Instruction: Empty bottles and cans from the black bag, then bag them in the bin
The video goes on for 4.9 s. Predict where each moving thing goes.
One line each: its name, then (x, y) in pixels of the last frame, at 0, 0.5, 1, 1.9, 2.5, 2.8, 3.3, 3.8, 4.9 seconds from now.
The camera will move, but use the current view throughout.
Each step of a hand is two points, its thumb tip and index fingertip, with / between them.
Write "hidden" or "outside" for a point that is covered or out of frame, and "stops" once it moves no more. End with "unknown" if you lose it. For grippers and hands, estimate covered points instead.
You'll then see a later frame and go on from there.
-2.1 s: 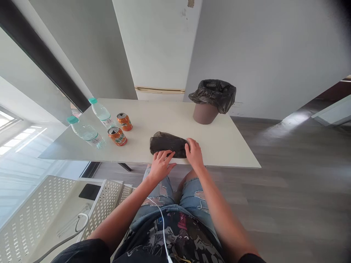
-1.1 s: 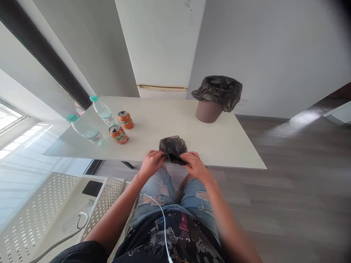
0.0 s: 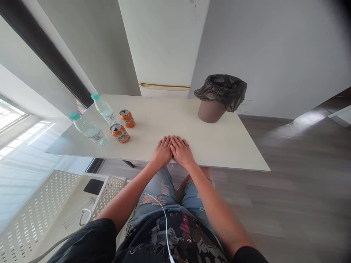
empty black plastic bag: (173, 146) (170, 147) (170, 147) (169, 147) (170, 146) (170, 149) (172, 154) (178, 149) hidden
left hand: (170, 148)/(172, 139) (170, 150)/(169, 140) (169, 152)/(168, 141) (169, 152)/(168, 141) (170, 151)/(168, 140) (161, 148)/(162, 144) (155, 161)/(168, 152) (170, 148)/(170, 145) (178, 151)/(182, 141)
right hand: (172, 146)/(171, 138) (173, 146)/(170, 139) (173, 147)/(169, 139) (172, 148)/(170, 139) (174, 147)/(171, 137) (181, 149)/(177, 144) (178, 163)/(172, 162) (185, 152)/(183, 151) (180, 150)/(181, 141)

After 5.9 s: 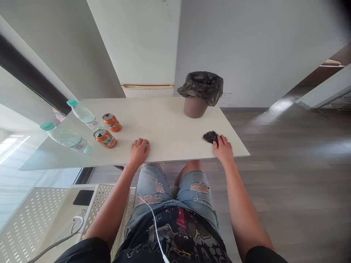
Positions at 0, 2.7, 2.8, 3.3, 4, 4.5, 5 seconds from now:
mauve plastic bin: (197, 102) (197, 102) (196, 102) (186, 111) (156, 127) stops
black bin liner: (202, 85) (202, 85) (198, 84) (188, 90) (150, 109) (154, 114) (154, 114)
left hand: (148, 146)/(149, 144) (147, 143)/(149, 140) (147, 143)/(149, 140) (148, 144)/(149, 139) (143, 142)/(145, 136) stops
right hand: (214, 142)/(217, 136) (212, 74)/(212, 60) (207, 81)/(207, 70) (193, 96)/(189, 95) (163, 120)/(155, 108) (186, 137)/(188, 132) (185, 137)/(188, 132)

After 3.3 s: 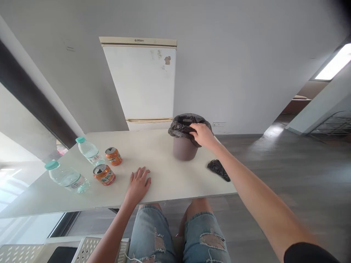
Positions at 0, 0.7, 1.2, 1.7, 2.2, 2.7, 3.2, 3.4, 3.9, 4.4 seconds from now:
mauve plastic bin: (186, 143) (158, 161) stops
black bin liner: (186, 126) (153, 146) (156, 151) stops
clear bottle with teal cap: (67, 178) (67, 178) (67, 178) (67, 178) (67, 178) (67, 178) (67, 178) (67, 178) (61, 173) (53, 168)
left hand: (148, 178)/(149, 173) (143, 177)/(146, 169) (142, 179)/(146, 171) (142, 180)/(146, 171) (142, 180)/(146, 172) (143, 180)/(146, 171) (143, 180)/(146, 172) (143, 180)/(147, 172) (65, 174)/(68, 167) (44, 163)/(48, 154)
right hand: (191, 132)/(188, 131) (165, 155)/(157, 145) (188, 169)/(190, 163) stops

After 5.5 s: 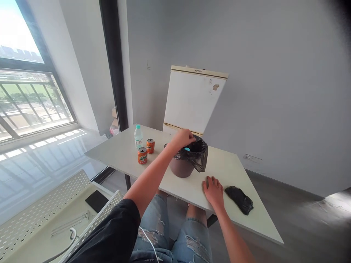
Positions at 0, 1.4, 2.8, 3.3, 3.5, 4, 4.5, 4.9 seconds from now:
clear bottle with teal cap: (139, 137) (182, 138) (187, 151) (187, 151) (187, 151) (187, 151) hidden hidden
orange soda can: (143, 156) (143, 156) (185, 141) (180, 144) (180, 144) (180, 144) hidden hidden
orange soda can: (150, 146) (150, 146) (150, 146) (150, 146) (151, 146) (188, 127) (188, 142) (188, 142)
left hand: (190, 139)/(189, 139) (183, 132)/(186, 128) (187, 143)/(188, 137) (160, 137)/(156, 131) (154, 142)/(154, 138) (184, 122)/(184, 115) (176, 132)/(175, 132) (173, 142)/(170, 146)
right hand: (205, 182)/(208, 177) (206, 182)/(208, 177) (206, 182)/(208, 177) (206, 182)/(208, 178) (206, 182)/(208, 178) (206, 182)/(208, 177) (206, 182)/(208, 177) (213, 163)/(205, 167)

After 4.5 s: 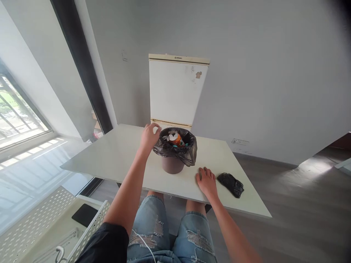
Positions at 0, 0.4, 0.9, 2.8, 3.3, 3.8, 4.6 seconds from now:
black bin liner: (177, 146) (175, 147) (176, 133) (176, 137) (175, 141) (175, 141) (173, 138)
left hand: (161, 130)/(160, 130) (159, 141)/(158, 146) (143, 115)/(143, 114) (179, 132)/(181, 130) (176, 129)/(179, 127) (176, 133)/(171, 137) (168, 127)/(169, 127)
right hand: (199, 175)/(200, 170) (204, 156)/(196, 160) (210, 123)/(215, 124) unknown

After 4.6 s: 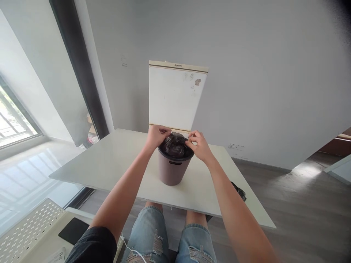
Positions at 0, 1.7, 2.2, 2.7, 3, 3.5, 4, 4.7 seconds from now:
empty black plastic bag: (240, 192) (240, 192) (240, 192) (240, 192) (242, 193) (234, 196) (197, 200) (215, 202)
black bin liner: (175, 145) (228, 151) (224, 166) (225, 171) stops
left hand: (169, 134)/(171, 134) (149, 165)/(148, 162) (150, 165)/(148, 161) (150, 165)/(148, 161) (150, 165)/(148, 162) (146, 174)/(149, 173) (185, 204)/(180, 208) (168, 195)/(171, 200)
right hand: (185, 142)/(191, 148) (247, 149)/(249, 151) (242, 165)/(243, 167) (253, 182)/(254, 185) (237, 204)/(237, 205) (232, 211)/(225, 211) (199, 219)/(196, 210) (239, 219)/(231, 221)

